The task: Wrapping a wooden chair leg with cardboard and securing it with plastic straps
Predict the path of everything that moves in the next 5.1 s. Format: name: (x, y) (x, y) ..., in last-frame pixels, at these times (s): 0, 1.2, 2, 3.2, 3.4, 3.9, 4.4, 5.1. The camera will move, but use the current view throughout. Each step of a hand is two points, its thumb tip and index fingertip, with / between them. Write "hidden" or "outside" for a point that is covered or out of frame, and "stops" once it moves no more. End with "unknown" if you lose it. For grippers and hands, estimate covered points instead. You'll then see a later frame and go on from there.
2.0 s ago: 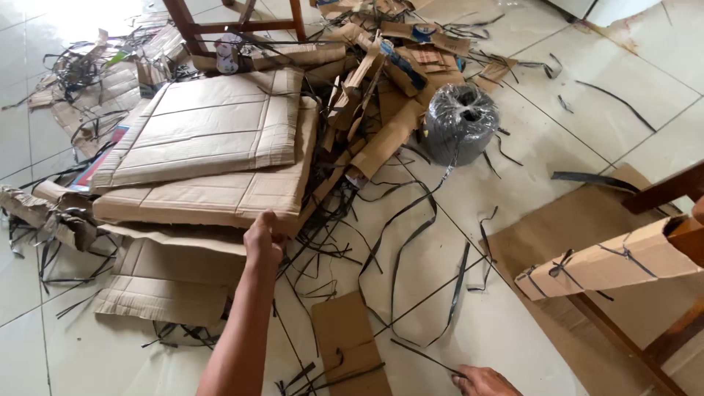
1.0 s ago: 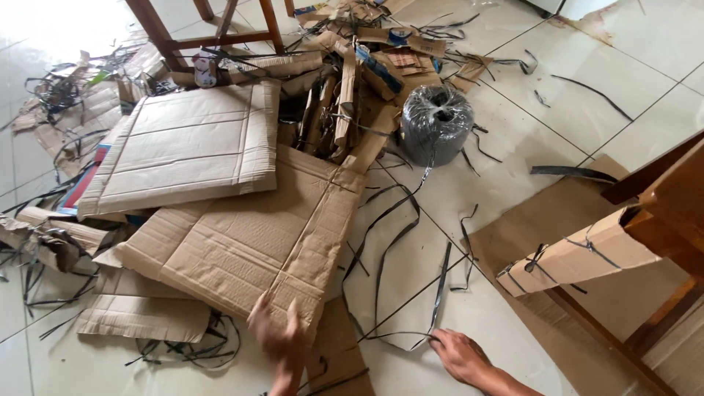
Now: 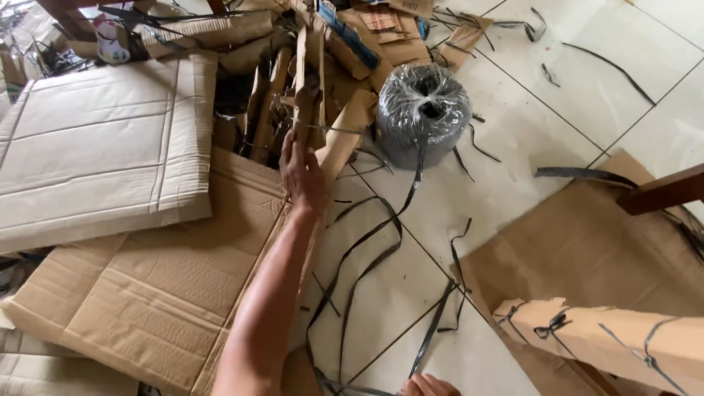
folded cardboard strip: (308, 88) (414, 305) (485, 298) (541, 312) (550, 323) (587, 358) outside outside
short black strap piece: hidden (440, 327) (504, 321) (558, 323) (684, 368) hidden hidden hidden
left hand: (308, 154)/(298, 130) outside/(431, 386) (494, 321)/(489, 324) (548, 324)/(532, 316) (553, 337)/(536, 325) (581, 385)/(566, 394) outside outside
right hand: (405, 381)/outside (423, 342)/(424, 322) (491, 386)/(509, 341) (589, 354)/(586, 350) (693, 366)/(659, 369) outside (611, 395)/outside outside/(591, 385)

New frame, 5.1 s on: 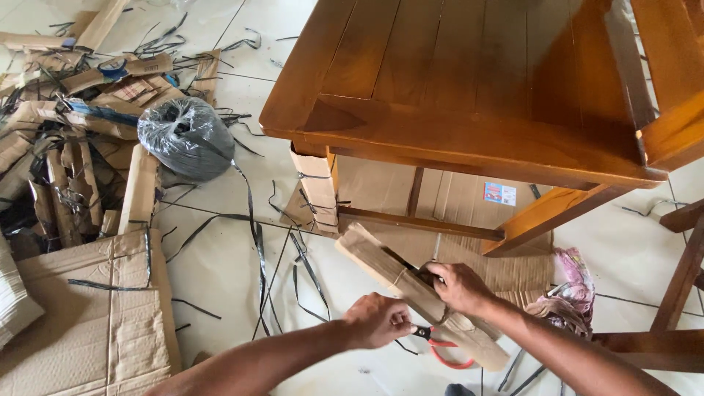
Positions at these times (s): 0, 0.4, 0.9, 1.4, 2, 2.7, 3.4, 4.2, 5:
folded cardboard strip: (420, 295) (422, 294) (412, 255) (416, 228) (417, 217) (415, 220) (411, 219) (419, 218) (418, 226)
red-handled scissors: (442, 344) (442, 344) (442, 344) (442, 344) (442, 344) (442, 344) (442, 344) (442, 344) (437, 326)
left hand: (411, 329)/(402, 324) (389, 298)/(397, 275) (380, 264)/(387, 243) (390, 237)/(394, 211) (387, 229)/(392, 199) (372, 227)/(378, 204) (365, 230)/(366, 216) (384, 232)/(391, 200) (376, 228)/(382, 203)
right hand: (438, 284)/(428, 272) (427, 279)/(425, 273) (442, 278)/(437, 251) (451, 243)/(452, 232) (453, 231)/(452, 213) (452, 233)/(463, 218) (436, 226)/(445, 217) (439, 232)/(440, 201) (446, 327)/(437, 336)

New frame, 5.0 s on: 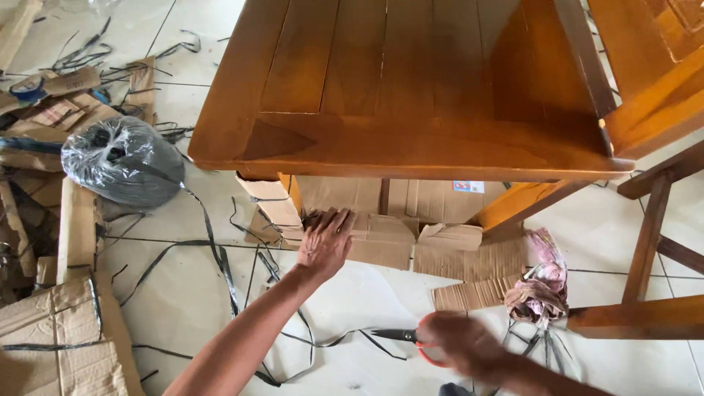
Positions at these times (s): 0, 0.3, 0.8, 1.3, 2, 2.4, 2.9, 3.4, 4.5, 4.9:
folded cardboard strip: (391, 231) (391, 233) (395, 238) (391, 249) (390, 252) (389, 252) (389, 252) (389, 251) (390, 251) (387, 239)
red-handled scissors: (419, 338) (421, 339) (427, 335) (429, 335) (411, 314) (407, 314) (403, 332) (393, 314) (405, 334) (422, 339)
left hand: (348, 237)/(351, 211) (362, 237)/(366, 209) (371, 239)/(372, 239) (364, 256)/(366, 259) (365, 269)/(366, 270) (367, 267)/(366, 271) (368, 266)/(365, 269) (367, 269)/(367, 269) (370, 266)/(371, 265) (366, 239)/(371, 242)
right hand: (429, 333)/(421, 343) (440, 346)/(443, 348) (454, 339)/(442, 335) (442, 341)/(410, 326) (418, 300)/(391, 312) (403, 336)/(392, 315) (407, 323)/(385, 327) (387, 312)/(377, 308) (396, 325)/(391, 338) (432, 349)/(427, 320)

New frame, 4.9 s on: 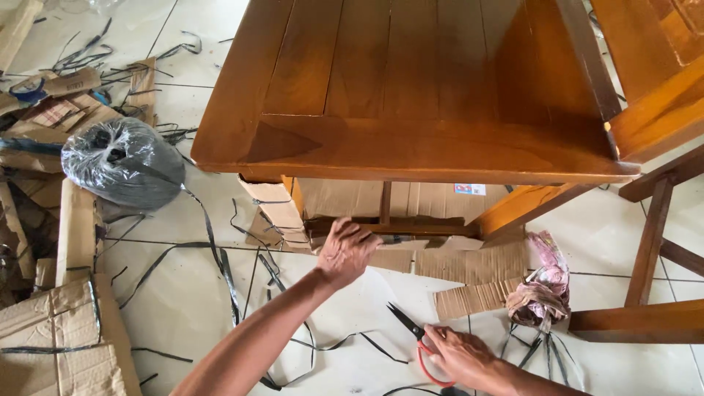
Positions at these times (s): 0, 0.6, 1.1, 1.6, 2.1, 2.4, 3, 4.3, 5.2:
folded cardboard strip: (391, 240) (393, 226) stops
left hand: (370, 240)/(375, 243) (367, 217)/(367, 216) (368, 215)/(365, 218) (369, 229)/(372, 220) (360, 233)/(367, 223) (358, 230)/(368, 222) (359, 227)/(357, 228) (359, 227)/(357, 225) (360, 236)/(363, 223)
right hand: (434, 352)/(429, 322) (424, 255)/(414, 228) (417, 240)/(413, 223) (407, 245)/(408, 217) (412, 236)/(407, 218) (442, 232)/(436, 207) (435, 224)/(426, 204) (402, 243)/(401, 206) (384, 242)/(390, 203)

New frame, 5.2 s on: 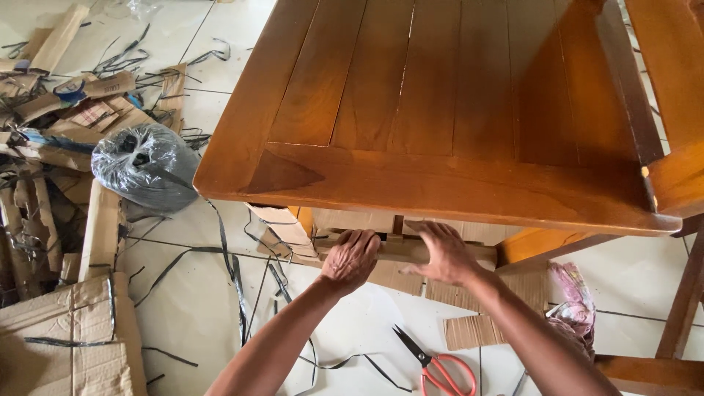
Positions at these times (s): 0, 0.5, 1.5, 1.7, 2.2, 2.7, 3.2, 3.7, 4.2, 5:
folded cardboard strip: (403, 249) (400, 249) (399, 261) (404, 264) (404, 264) (404, 266) stops
red-handled scissors: (436, 366) (436, 366) (436, 366) (436, 366) (433, 369) (406, 377) (406, 357) (403, 349) (405, 346) (387, 344)
left hand: (372, 254)/(375, 242) (389, 288)/(388, 272) (381, 286)/(386, 301) (381, 282)/(385, 299) (384, 281)/(383, 298) (380, 283)/(388, 299) (379, 284)/(390, 298) (378, 284)/(389, 296) (378, 284)/(394, 302) (376, 282)/(372, 315)
right hand: (396, 264)/(405, 223) (421, 264)/(420, 245) (424, 261)/(439, 242) (437, 356)/(448, 342) (444, 388)/(448, 350) (398, 383)/(394, 368) (406, 358)/(388, 336) (404, 373)/(387, 335) (401, 331)/(389, 344) (386, 328)/(373, 342)

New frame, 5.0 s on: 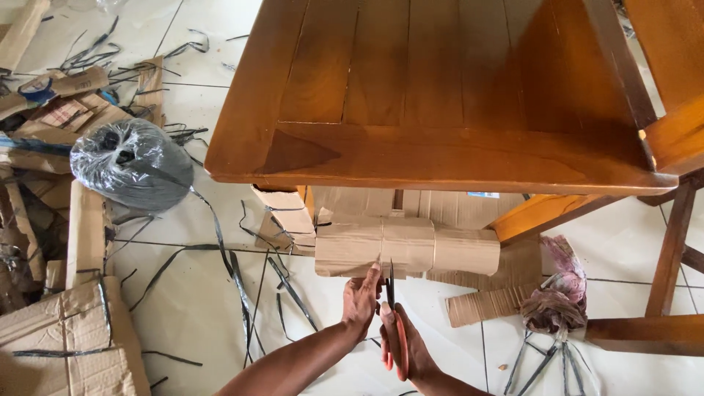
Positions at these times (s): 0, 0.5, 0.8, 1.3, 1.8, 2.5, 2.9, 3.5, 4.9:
folded cardboard strip: (406, 249) (406, 249) (406, 248) (402, 236) (401, 228) (401, 234) stops
red-handled scissors: (393, 321) (391, 319) (393, 318) (402, 336) (415, 337) stops
left hand: (375, 265)/(373, 297) (374, 266)/(371, 298) (375, 265)/(382, 291) (366, 259)/(378, 272) (376, 231)/(376, 246) (372, 230)/(372, 231) (373, 230)/(375, 238) (356, 236)/(360, 231) (367, 249)/(361, 229)
right hand: (389, 308)/(377, 324) (384, 306)/(376, 325) (386, 306)/(376, 321) (409, 360)/(408, 326) (423, 251)/(418, 216) (413, 242)/(411, 224) (416, 236)/(413, 232) (412, 247)/(407, 224) (408, 243)/(410, 227)

